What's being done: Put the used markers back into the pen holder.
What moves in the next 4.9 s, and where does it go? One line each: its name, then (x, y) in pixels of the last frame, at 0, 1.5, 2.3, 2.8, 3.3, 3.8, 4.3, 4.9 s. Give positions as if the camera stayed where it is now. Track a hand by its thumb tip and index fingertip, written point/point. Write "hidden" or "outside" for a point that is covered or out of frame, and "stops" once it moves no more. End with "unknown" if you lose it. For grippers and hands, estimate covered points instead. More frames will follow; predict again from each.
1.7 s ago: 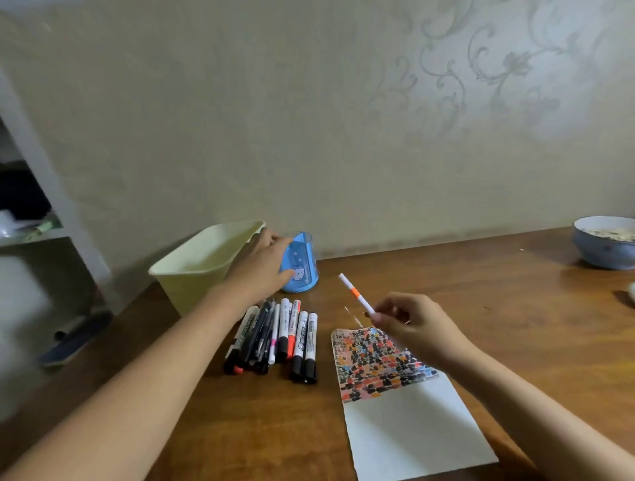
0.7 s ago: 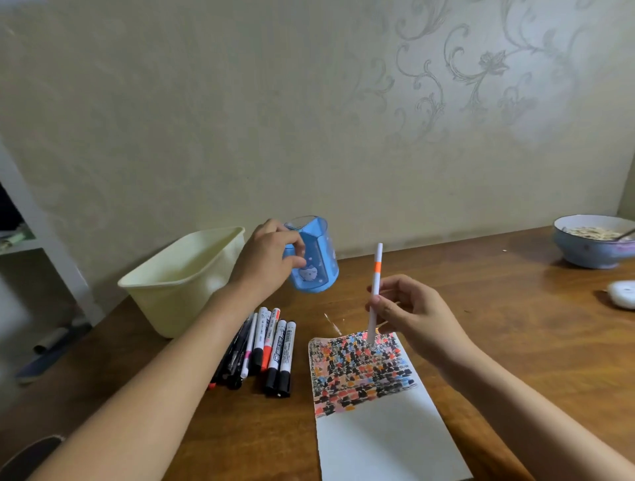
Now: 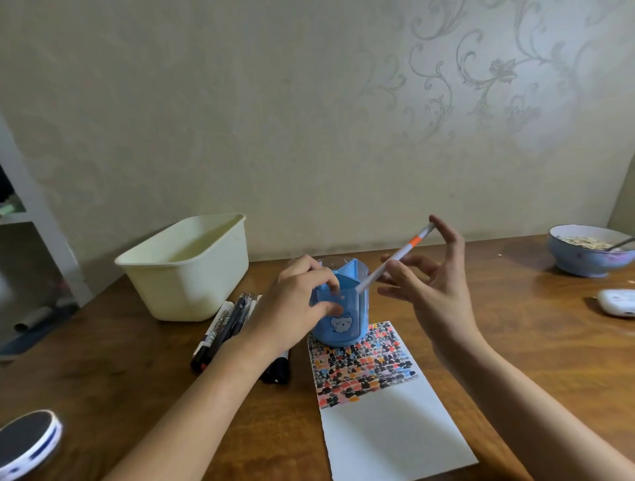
blue pen holder: (340, 303) (328, 302) (328, 302) (332, 303) (332, 303) (331, 303) stops
thin white marker with orange band: (395, 259) (310, 267) stops
white marker with black cap: hidden (284, 352) (324, 309) (334, 284) (354, 270) (345, 270) (326, 288) (326, 288)
white marker with black cap: (271, 349) (271, 349) (271, 349) (271, 349) (271, 349) (271, 349) (271, 349) (288, 349)
left hand: (338, 307)/(336, 292) (290, 339)/(304, 335) (300, 288)/(296, 284) (288, 285)/(310, 264) (289, 291)/(313, 270) (285, 293)/(317, 283) (282, 294)/(305, 259) (282, 334)/(299, 329)
right hand: (390, 262)/(430, 216) (335, 336)/(323, 334) (346, 307)/(341, 301) (367, 284)/(360, 273) (385, 267)/(378, 261) (367, 261)/(396, 233) (365, 277)/(365, 250) (339, 325)/(329, 319)

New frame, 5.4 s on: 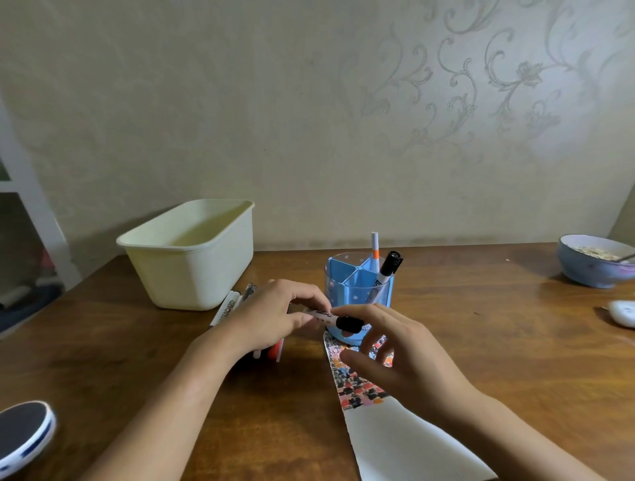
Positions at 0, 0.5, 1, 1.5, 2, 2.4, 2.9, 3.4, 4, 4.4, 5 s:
white marker with black cap: (329, 319) (377, 290) (416, 253) (368, 291) (368, 285) stops
thin pen refill: hidden hidden hidden hidden (282, 337) (290, 340) (301, 345) (334, 337) (343, 339) (381, 289) (419, 273)
left hand: (314, 316)/(334, 314) (324, 290)/(333, 265) (323, 291)/(339, 272) (318, 288)/(340, 270) (275, 312)/(301, 311) (289, 331)/(305, 317) (305, 338)/(308, 338) (325, 327)/(341, 330) (333, 331)/(343, 328) (325, 289)/(345, 279) (315, 281)/(321, 275)
right hand: (342, 350)/(332, 311) (400, 288)/(390, 276) (438, 242)/(435, 238) (386, 263)/(381, 253) (354, 332)/(339, 314) (353, 334)/(337, 323) (356, 334)/(339, 327) (343, 343)/(341, 342) (349, 341)/(344, 338) (384, 305)/(380, 296) (416, 274)/(417, 268)

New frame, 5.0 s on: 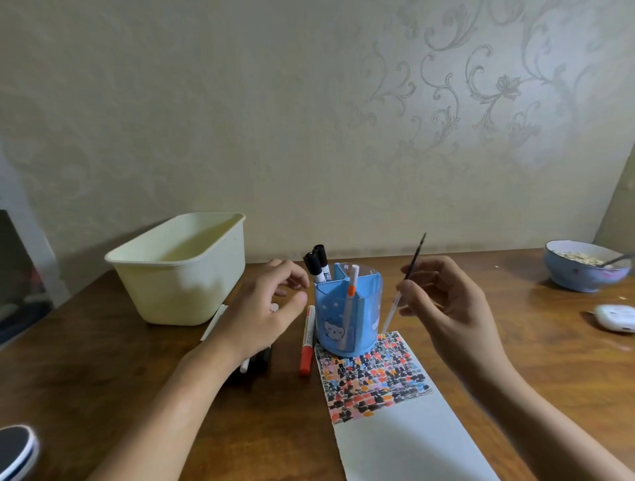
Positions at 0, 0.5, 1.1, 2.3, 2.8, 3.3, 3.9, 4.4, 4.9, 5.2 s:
thin pen refill: (404, 284) (393, 253) (366, 295) (334, 268) stops
white marker with red cap: (308, 340) (308, 340) (307, 341) (323, 345) (362, 287) (370, 287) (379, 273) (349, 285) (335, 300) (335, 300)
left hand: (304, 294)/(310, 288) (306, 299)/(325, 278) (293, 339)/(323, 341) (343, 337)/(351, 320) (300, 296)/(321, 278) (297, 295)/(320, 266) (302, 300)/(328, 286) (299, 297)/(329, 284) (263, 319)/(292, 317) (271, 337)/(294, 333)
right hand: (403, 285)/(402, 278) (402, 252)/(396, 249) (370, 291)/(362, 287) (350, 333)/(354, 322) (407, 282)/(403, 278) (421, 272)/(413, 272) (417, 265)/(420, 256) (374, 270)/(366, 248) (369, 306)/(362, 282) (360, 329)/(344, 309)

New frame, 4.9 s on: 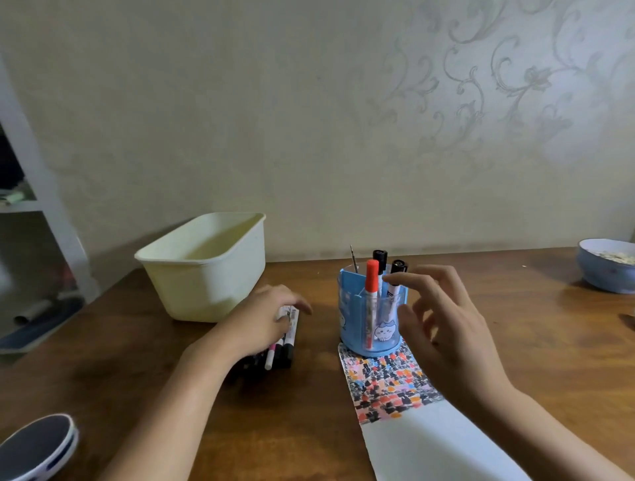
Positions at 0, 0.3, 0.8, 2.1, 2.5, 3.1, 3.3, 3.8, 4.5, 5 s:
white marker with black cap: (290, 338) (302, 339) (336, 324) (432, 263) (412, 264) (387, 296) (393, 292) stops
white marker with black cap: hidden hidden hidden hidden hidden hidden hidden (284, 339) (338, 317) (373, 325)
left hand: (286, 317)/(314, 316) (294, 335)/(316, 332) (329, 326)/(346, 319) (343, 302)/(355, 276) (357, 298)/(362, 275) (358, 296)/(358, 278) (342, 297)/(353, 273) (276, 331)/(309, 331) (340, 322)/(349, 313) (340, 284)/(348, 275)
right hand: (395, 306)/(387, 281) (386, 328)/(370, 308) (368, 340)/(364, 308) (453, 254)/(454, 241) (426, 248)/(423, 217) (399, 278)/(391, 265) (400, 295)/(392, 264) (372, 344)/(360, 343) (364, 349)/(359, 311) (395, 313)/(395, 306)

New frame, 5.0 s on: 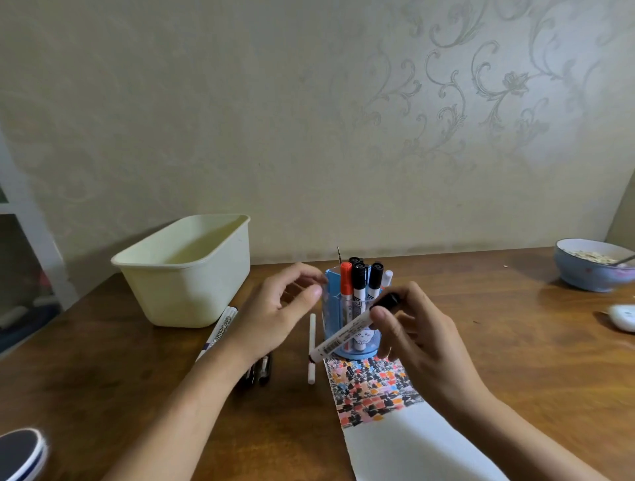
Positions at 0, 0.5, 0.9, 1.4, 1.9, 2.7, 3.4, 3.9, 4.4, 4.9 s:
white marker with black cap: (354, 328) (369, 309) (401, 272) (401, 264) (357, 302) (354, 261) stops
thin white marker with pink band: (312, 348) (312, 348) (312, 348) (312, 348) (312, 348) (316, 350) (341, 343) (385, 309) (407, 295) (426, 279)
left hand: (322, 287)/(330, 278) (313, 301)/(337, 276) (309, 299)/(331, 278) (313, 300)/(338, 290) (314, 305)/(339, 296) (314, 353)/(331, 357) (341, 348)/(347, 337) (336, 309)/(341, 305) (327, 310)/(344, 296) (311, 293)/(323, 296)
right hand: (375, 316)/(376, 308) (394, 300)/(390, 292) (429, 268)/(432, 263) (427, 256)/(431, 221) (363, 289)/(357, 265) (368, 338)/(362, 331) (355, 341)/(355, 337) (390, 301)/(384, 301) (416, 281)/(406, 287) (438, 265)/(425, 274)

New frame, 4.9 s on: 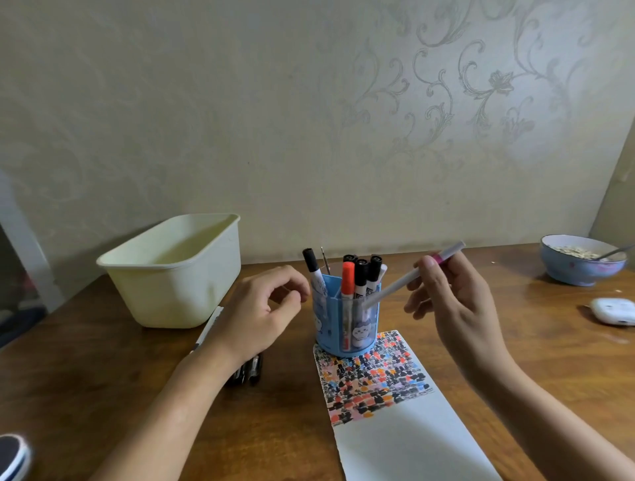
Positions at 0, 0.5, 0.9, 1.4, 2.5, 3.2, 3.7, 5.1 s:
thin white marker with pink band: (413, 276) (424, 259) (381, 273) (368, 287) (371, 287) (371, 287) (371, 287) hidden
black gel pen with clear barrel: (254, 368) (254, 368) hidden hidden (284, 328) (345, 314) (357, 303) (387, 284)
left hand: (300, 291)/(312, 294) (301, 294)/(317, 277) (306, 302)/(321, 267) (299, 306)/(316, 266) (284, 329)/(294, 328) (323, 301)/(321, 298) (313, 302)/(319, 289) (307, 296)/(320, 275)
right hand: (424, 262)/(413, 270) (434, 254)/(424, 256) (385, 269)/(411, 232) (371, 277)/(382, 253) (360, 329)/(345, 316) (376, 301)/(369, 300) (388, 293)/(378, 288) (422, 265)/(414, 260)

